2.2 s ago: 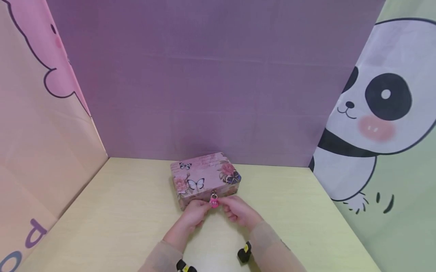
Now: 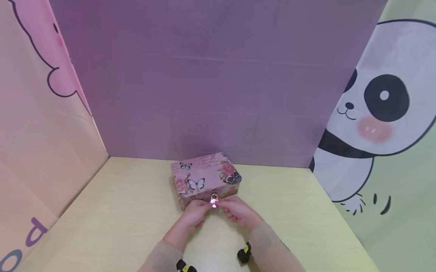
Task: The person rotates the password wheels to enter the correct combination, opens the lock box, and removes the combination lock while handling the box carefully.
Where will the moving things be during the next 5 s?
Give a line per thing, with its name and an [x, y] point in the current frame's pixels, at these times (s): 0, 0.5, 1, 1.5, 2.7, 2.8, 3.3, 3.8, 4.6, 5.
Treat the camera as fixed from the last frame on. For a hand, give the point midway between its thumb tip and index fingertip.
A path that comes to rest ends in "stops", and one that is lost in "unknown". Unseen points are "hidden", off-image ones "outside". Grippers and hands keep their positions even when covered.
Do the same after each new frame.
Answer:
right hand: [217, 206] [222, 200] [222, 199] [219, 202] [218, 206] [218, 206] [218, 206] [222, 205] [227, 203] [224, 203]

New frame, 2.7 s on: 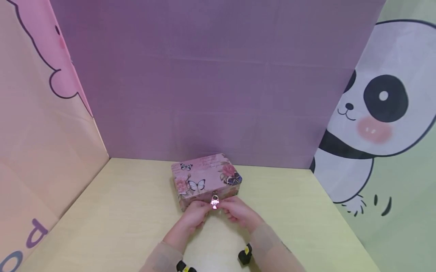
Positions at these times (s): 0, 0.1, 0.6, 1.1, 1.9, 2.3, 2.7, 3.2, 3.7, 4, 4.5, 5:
right hand: [217, 207] [218, 207] [217, 207] [222, 206] [227, 204] [224, 204] [221, 207] [220, 208] [219, 208] [219, 207] [223, 205] [228, 205]

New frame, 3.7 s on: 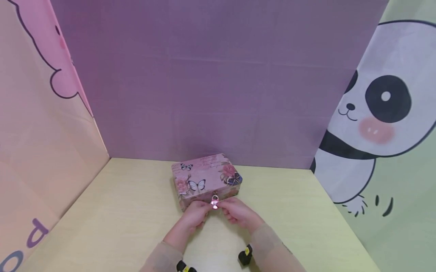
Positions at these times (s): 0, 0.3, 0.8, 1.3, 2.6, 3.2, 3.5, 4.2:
right hand: [219, 208] [219, 207] [222, 205] [227, 205] [217, 207] [217, 206] [219, 205] [223, 204]

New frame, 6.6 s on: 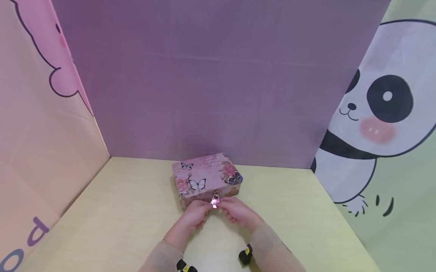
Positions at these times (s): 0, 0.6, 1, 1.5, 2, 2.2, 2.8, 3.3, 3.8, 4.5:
right hand: [217, 205] [222, 206] [226, 204] [224, 203] [221, 204] [219, 205] [219, 206] [220, 207] stops

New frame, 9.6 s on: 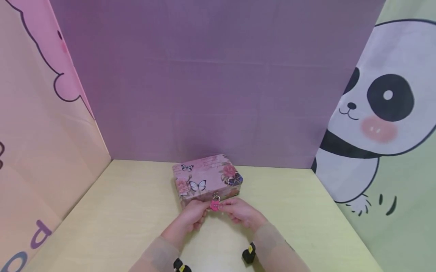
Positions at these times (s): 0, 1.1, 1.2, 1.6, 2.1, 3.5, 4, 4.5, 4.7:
right hand: [218, 208] [223, 201] [224, 199] [221, 195] [219, 197] [221, 197] [222, 197] [226, 196] [227, 196]

